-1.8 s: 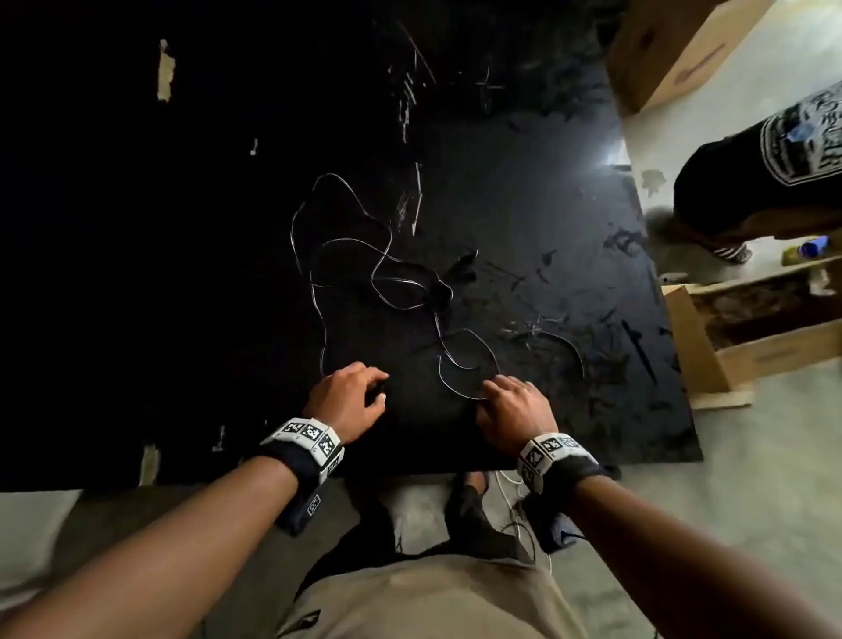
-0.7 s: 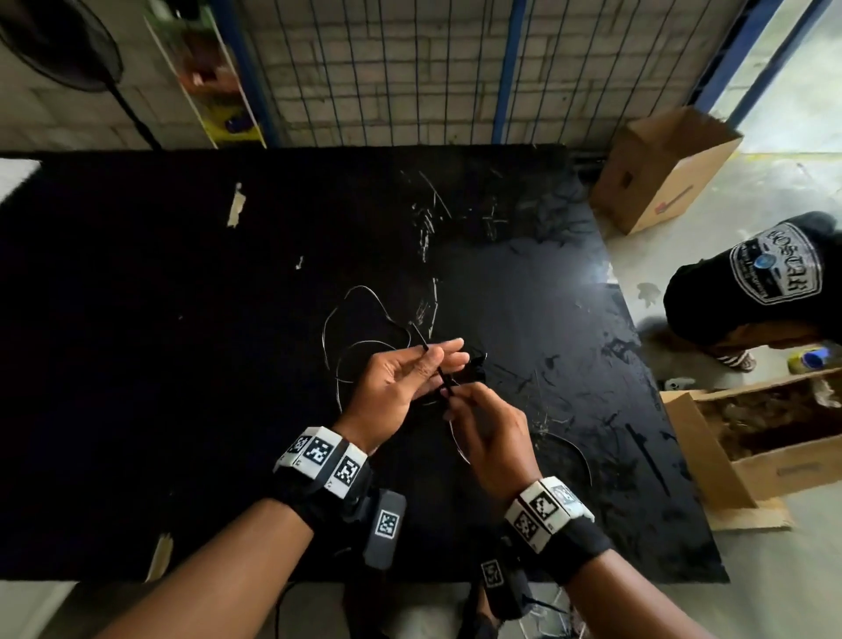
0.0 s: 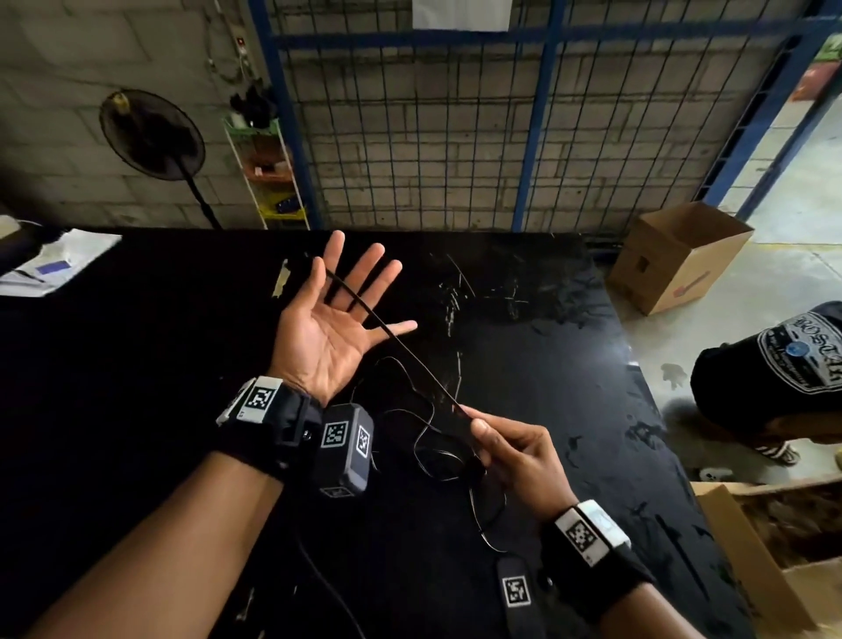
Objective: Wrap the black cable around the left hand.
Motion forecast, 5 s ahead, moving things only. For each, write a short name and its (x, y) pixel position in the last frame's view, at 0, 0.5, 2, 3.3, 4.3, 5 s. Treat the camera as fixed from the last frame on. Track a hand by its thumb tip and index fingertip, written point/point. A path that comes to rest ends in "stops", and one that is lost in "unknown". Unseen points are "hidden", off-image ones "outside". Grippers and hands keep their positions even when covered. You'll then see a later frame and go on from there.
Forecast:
thin black cable: (424, 415) (417, 416) (407, 431) (395, 435) (400, 448) (379, 422)
left hand: (325, 267)/(355, 244) (349, 301)/(389, 279) (382, 380)/(413, 365) (390, 415)/(419, 412) (402, 441)/(437, 443) (368, 385)/(400, 379)
right hand: (479, 425)/(463, 408) (464, 417)/(457, 424) (427, 414)/(406, 408) (410, 403)/(407, 416) (434, 388)/(456, 407) (429, 457)/(410, 459)

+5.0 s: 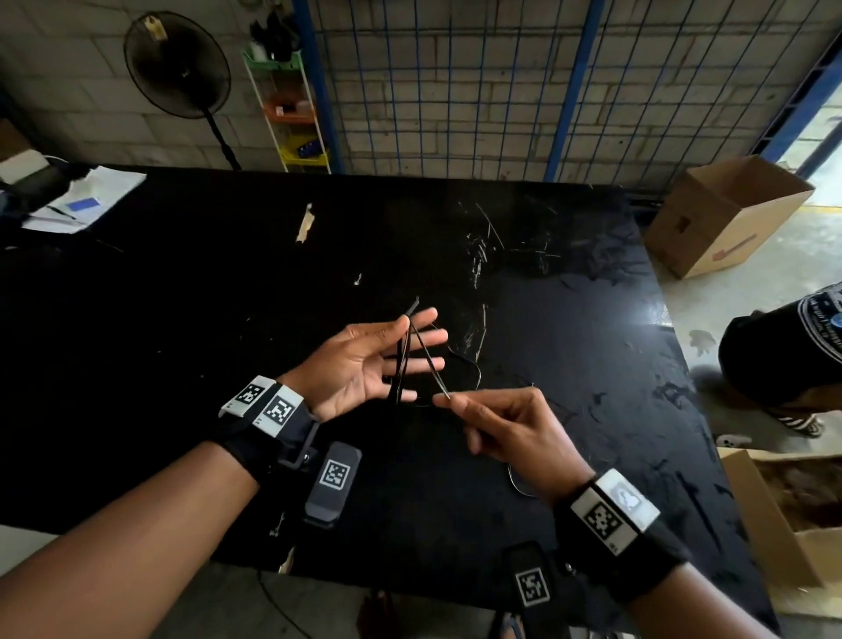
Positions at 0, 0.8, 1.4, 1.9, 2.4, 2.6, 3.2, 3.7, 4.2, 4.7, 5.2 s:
thin black cable: (408, 365) (424, 401) (398, 367) (388, 313) (417, 399) (407, 393) (397, 370) (391, 308) (413, 387) (398, 366) (366, 278)
left hand: (402, 323)/(434, 320) (438, 376)/(472, 387) (397, 335)/(424, 333) (365, 272)/(407, 257) (427, 373)/(458, 379) (420, 372)/(444, 382) (409, 351)/(429, 354) (365, 271)/(403, 254) (426, 359)/(459, 366) (404, 342)/(428, 346) (335, 244)/(372, 227)
right hand: (462, 397)/(442, 397) (461, 355)/(484, 367) (441, 363)/(426, 370) (440, 391)/(423, 402) (438, 344)/(456, 357) (431, 338)/(449, 360) (444, 351)/(433, 354) (433, 385)/(414, 382) (454, 340)/(472, 360) (436, 340)/(424, 354) (443, 368)/(421, 360)

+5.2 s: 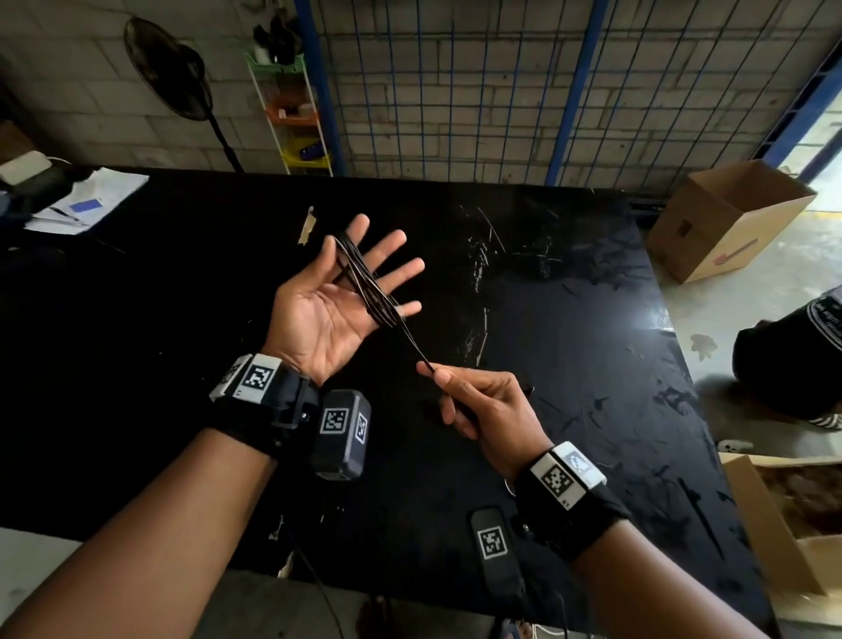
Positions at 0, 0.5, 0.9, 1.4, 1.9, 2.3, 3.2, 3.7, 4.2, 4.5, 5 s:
thin black cable: (368, 283) (407, 363) (422, 374) (397, 316) (387, 312) (417, 384) (369, 291) (420, 410) (403, 360) (400, 329) (402, 342)
left hand: (338, 249)/(375, 232) (416, 332)/(459, 340) (446, 357)/(444, 382) (375, 281)/(405, 271) (383, 267)/(434, 259) (427, 353)/(456, 359) (339, 251)/(380, 235) (430, 383)/(456, 392) (393, 324)/(418, 317) (371, 296)/(402, 283) (379, 306)/(422, 292)
right hand: (444, 373)/(423, 365) (454, 358)/(457, 367) (446, 332)/(453, 343) (439, 366)/(422, 352) (453, 355)/(455, 376) (431, 308)/(453, 331) (436, 379)/(422, 387) (448, 338)/(459, 349) (433, 351)/(414, 360) (428, 374)/(410, 385) (443, 375)/(433, 370)

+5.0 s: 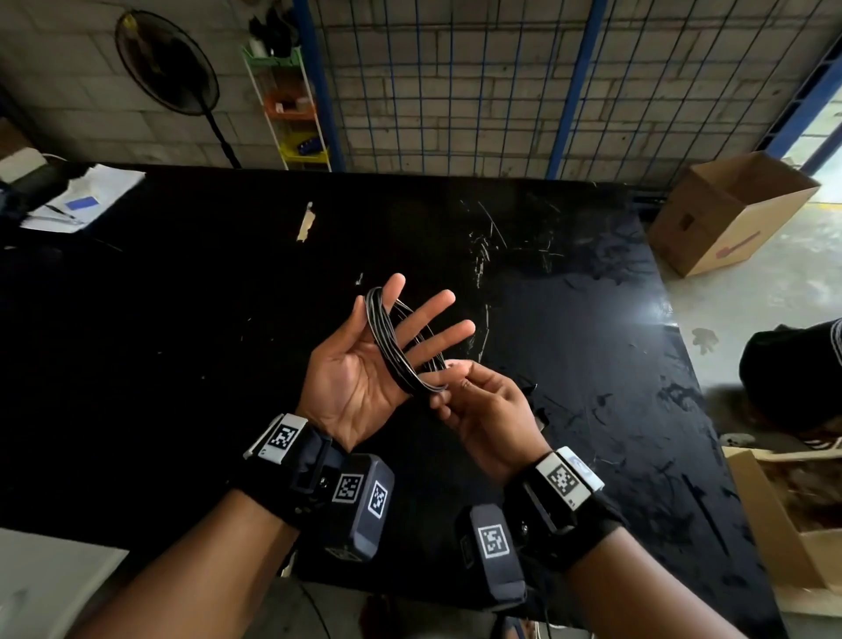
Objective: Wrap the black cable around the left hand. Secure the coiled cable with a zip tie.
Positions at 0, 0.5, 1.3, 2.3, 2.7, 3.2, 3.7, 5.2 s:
thin black cable: (404, 343) (419, 362) (430, 353) (451, 388) (454, 424) (452, 462) (453, 430) (457, 379)
black cable tie strap: hidden hidden hidden hidden hidden (544, 404) (540, 414) (491, 386)
left hand: (380, 306)/(425, 291) (404, 321)/(448, 312) (386, 324)/(430, 346) (447, 359)/(456, 344) (452, 387)/(464, 377) (453, 427)/(459, 426) (449, 405)/(454, 400) (460, 362)/(461, 351)
right hand: (447, 375)/(435, 370) (460, 367)/(447, 375) (461, 363)/(460, 348) (466, 376)/(479, 347) (477, 399)/(479, 383) (472, 440)/(473, 427) (549, 403)/(557, 417) (487, 389)/(497, 386)

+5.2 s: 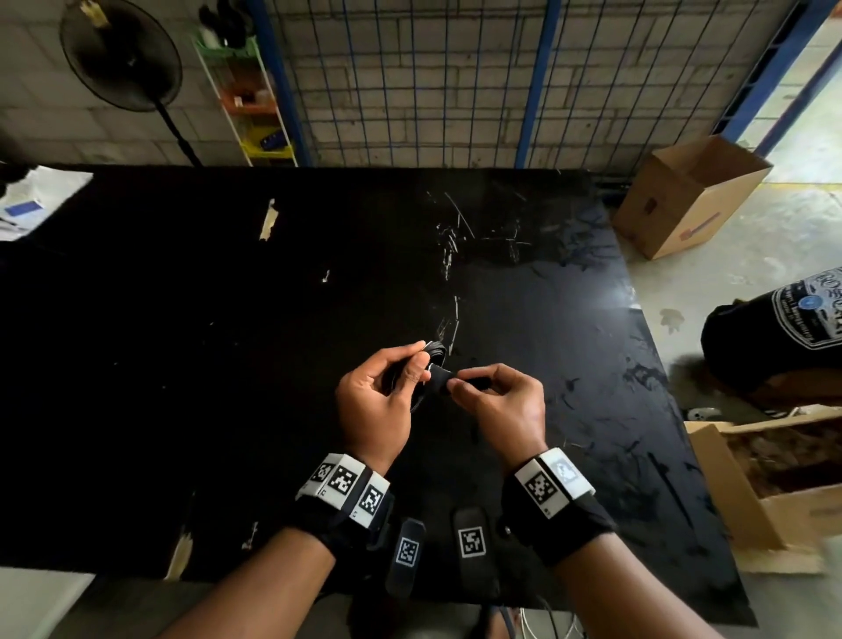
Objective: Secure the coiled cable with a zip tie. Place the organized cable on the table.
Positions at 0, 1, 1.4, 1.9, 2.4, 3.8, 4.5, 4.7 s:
thin black cable: (416, 374) (437, 377) (434, 391) (425, 401) (421, 420) (425, 386) (437, 436) (431, 446)
black cable tie strap: (450, 379) (455, 359) (444, 354) (438, 364) (442, 387) (438, 418) (430, 479) (427, 483)
left hand: (419, 357)/(419, 346) (443, 371)/(432, 370) (436, 368)/(435, 355) (427, 371)/(422, 358) (430, 400)/(434, 390) (387, 374)/(403, 362) (435, 410)/(442, 392) (427, 418)/(435, 402)
right hand: (449, 383)/(459, 379) (453, 376)/(477, 380) (450, 375)/(462, 369) (446, 390)/(443, 377) (452, 391)/(452, 386) (453, 373)/(445, 371) (460, 414)/(455, 403) (450, 425)/(448, 415)

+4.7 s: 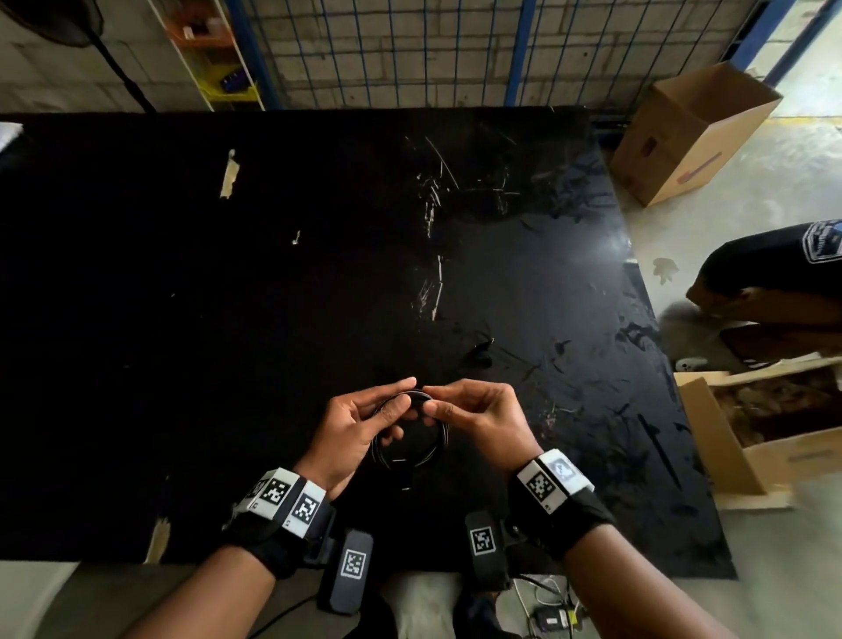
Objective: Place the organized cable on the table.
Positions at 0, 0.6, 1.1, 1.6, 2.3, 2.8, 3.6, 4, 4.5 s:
thin black cable: (409, 430) (385, 397) (386, 390) (375, 365) (391, 366) (400, 358) (387, 366) (394, 388) (410, 376)
black cable tie strap: (403, 474) (379, 437) (381, 428) (370, 402) hidden hidden (382, 404) (398, 405) (416, 406)
black cable tie strap: (482, 353) (477, 351) (470, 336) (416, 357) (383, 337) (391, 325) (391, 328) (404, 356) (440, 344)
left hand: (404, 400)/(413, 381) (372, 369)/(380, 356) (375, 363)/(380, 349) (374, 340)/(375, 324) (405, 356)/(403, 341) (400, 349)/(385, 324) (391, 342)/(395, 327) (396, 365)/(402, 351) (390, 393)/(385, 363)
right hand: (429, 406)/(427, 394) (483, 357)/(464, 341) (471, 337)/(474, 334) (429, 358)/(429, 352) (399, 367)/(406, 361) (411, 360)/(426, 357) (412, 358)/(414, 353) (422, 351)/(418, 350) (448, 351)/(461, 346)

